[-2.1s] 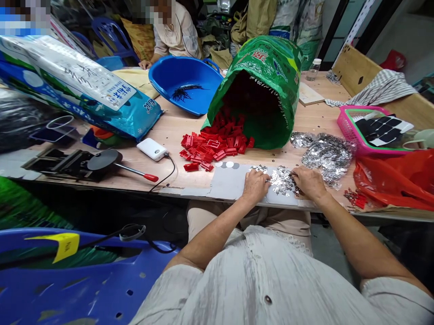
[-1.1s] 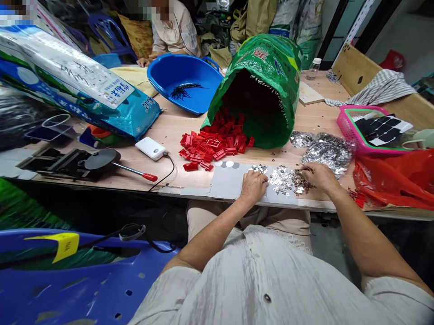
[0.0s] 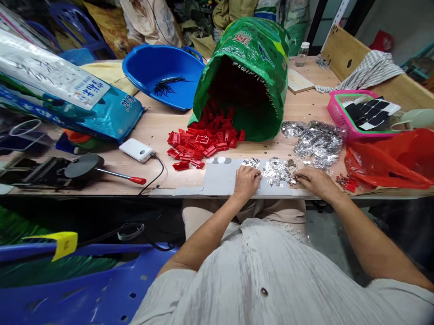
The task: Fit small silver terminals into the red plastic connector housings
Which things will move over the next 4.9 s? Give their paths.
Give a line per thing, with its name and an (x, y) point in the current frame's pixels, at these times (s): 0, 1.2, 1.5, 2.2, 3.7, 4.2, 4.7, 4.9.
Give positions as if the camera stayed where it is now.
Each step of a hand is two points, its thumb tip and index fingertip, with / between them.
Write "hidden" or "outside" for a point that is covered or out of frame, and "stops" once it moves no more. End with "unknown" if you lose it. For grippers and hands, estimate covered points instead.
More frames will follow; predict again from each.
left hand: (260, 176)/(260, 175) (289, 189)/(288, 186) (290, 190)/(291, 187) (279, 185)/(280, 180) (251, 173)/(252, 169) stops
right hand: (298, 178)/(293, 176) (303, 185)/(298, 184) (309, 182)/(303, 178) (304, 184)/(301, 182) (303, 178)/(298, 174) (305, 176)/(302, 176) (309, 174)/(303, 171) (308, 176)/(305, 175)

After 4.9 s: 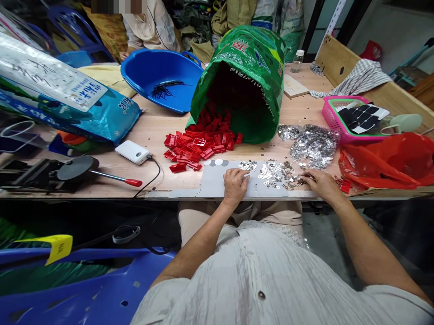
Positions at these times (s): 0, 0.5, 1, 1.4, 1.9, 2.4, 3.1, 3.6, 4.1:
right hand: (304, 177)/(301, 176) (302, 181)/(302, 181) (299, 177)/(298, 175) (300, 177)/(298, 175) (294, 181)/(290, 177) (294, 180)/(291, 176) (296, 175)/(293, 174) (298, 172)/(294, 170) (291, 172)/(289, 172)

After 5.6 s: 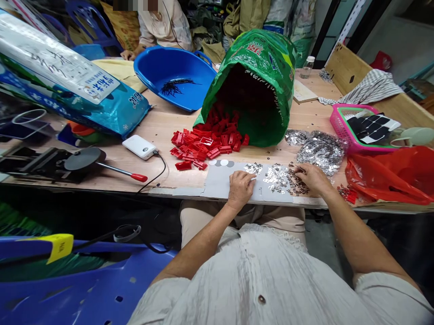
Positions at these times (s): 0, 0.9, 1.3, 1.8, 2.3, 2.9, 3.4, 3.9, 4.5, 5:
right hand: (298, 173)/(296, 173) (298, 175)/(296, 175) (296, 171)/(291, 168) (293, 172)/(292, 173) (292, 173)/(290, 174) (295, 171)/(295, 170) (294, 167)/(292, 164) (291, 164)/(292, 167) (295, 168)/(291, 166) (301, 177)/(297, 175)

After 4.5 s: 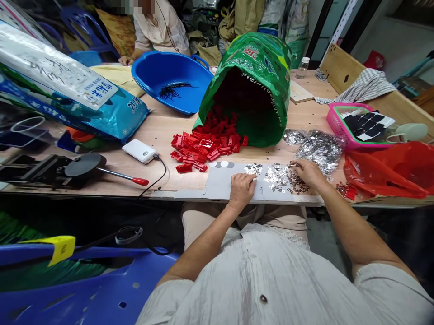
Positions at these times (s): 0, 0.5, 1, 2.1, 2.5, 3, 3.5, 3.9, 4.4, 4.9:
red plastic connector housing: hidden hidden hidden (214, 174) (236, 201) (241, 204) (240, 204) (242, 204) (244, 208) (248, 211)
small silver terminal: hidden hidden hidden hidden hidden hidden (253, 195) (251, 203) (249, 204) hidden
left hand: (255, 181)/(257, 177) (255, 182)/(256, 178) (236, 179)/(236, 170) (214, 176)/(212, 171) (237, 201)/(235, 197) (247, 212)/(240, 201) (247, 209)/(241, 198) (247, 210)/(242, 198) (248, 212)/(245, 202) (251, 214)/(251, 206)
right hand: (294, 167)/(291, 165) (301, 176)/(297, 174) (296, 195)/(295, 192) (281, 193)/(279, 191) (281, 191)/(279, 190) (272, 187)/(272, 187) (256, 197)/(255, 196) (255, 205)/(253, 205) (253, 206)/(248, 206) (251, 206)/(257, 204)

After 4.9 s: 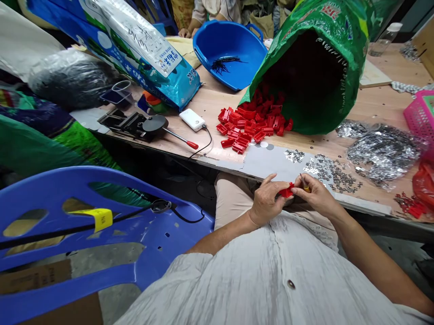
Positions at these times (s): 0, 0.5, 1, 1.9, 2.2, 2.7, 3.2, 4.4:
red plastic connector housing: (287, 191) (287, 196) (280, 186) (272, 176) (273, 175) (277, 174) (280, 174) (274, 171)
small silver terminal: hidden hidden hidden hidden (298, 160) (286, 177) (285, 177) (279, 175)
left hand: (290, 195)/(292, 187) (294, 204)/(292, 194) (283, 192)/(275, 181) (274, 180)/(270, 170) (276, 179)/(272, 167) (277, 175)/(277, 162) (282, 177)/(282, 164) (278, 177)/(283, 168)
right hand: (291, 187)/(296, 188) (295, 195)/(297, 193) (292, 181)/(292, 178) (305, 158)/(305, 160) (298, 161)/(299, 158) (288, 177)/(287, 179) (288, 183)/(286, 178) (284, 178)/(280, 178)

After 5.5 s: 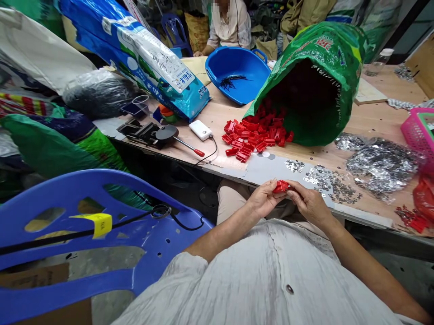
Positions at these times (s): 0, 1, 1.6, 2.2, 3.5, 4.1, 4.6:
red plastic connector housing: hidden hidden (243, 155) (256, 164) (280, 188) (282, 190) (284, 191)
small silver terminal: hidden hidden hidden (303, 174) (287, 181) (286, 183) (290, 185)
left hand: (279, 179)/(280, 183) (279, 203)/(277, 199) (248, 158)/(240, 149) (256, 159)/(257, 159) (278, 175)/(288, 183) (282, 178)/(290, 183) (284, 180)/(291, 183)
right hand: (289, 192)/(282, 182) (309, 174)/(310, 175) (308, 173)/(308, 173) (304, 173)/(304, 174) (292, 183)/(284, 183) (291, 187)/(283, 187) (292, 185)/(295, 187)

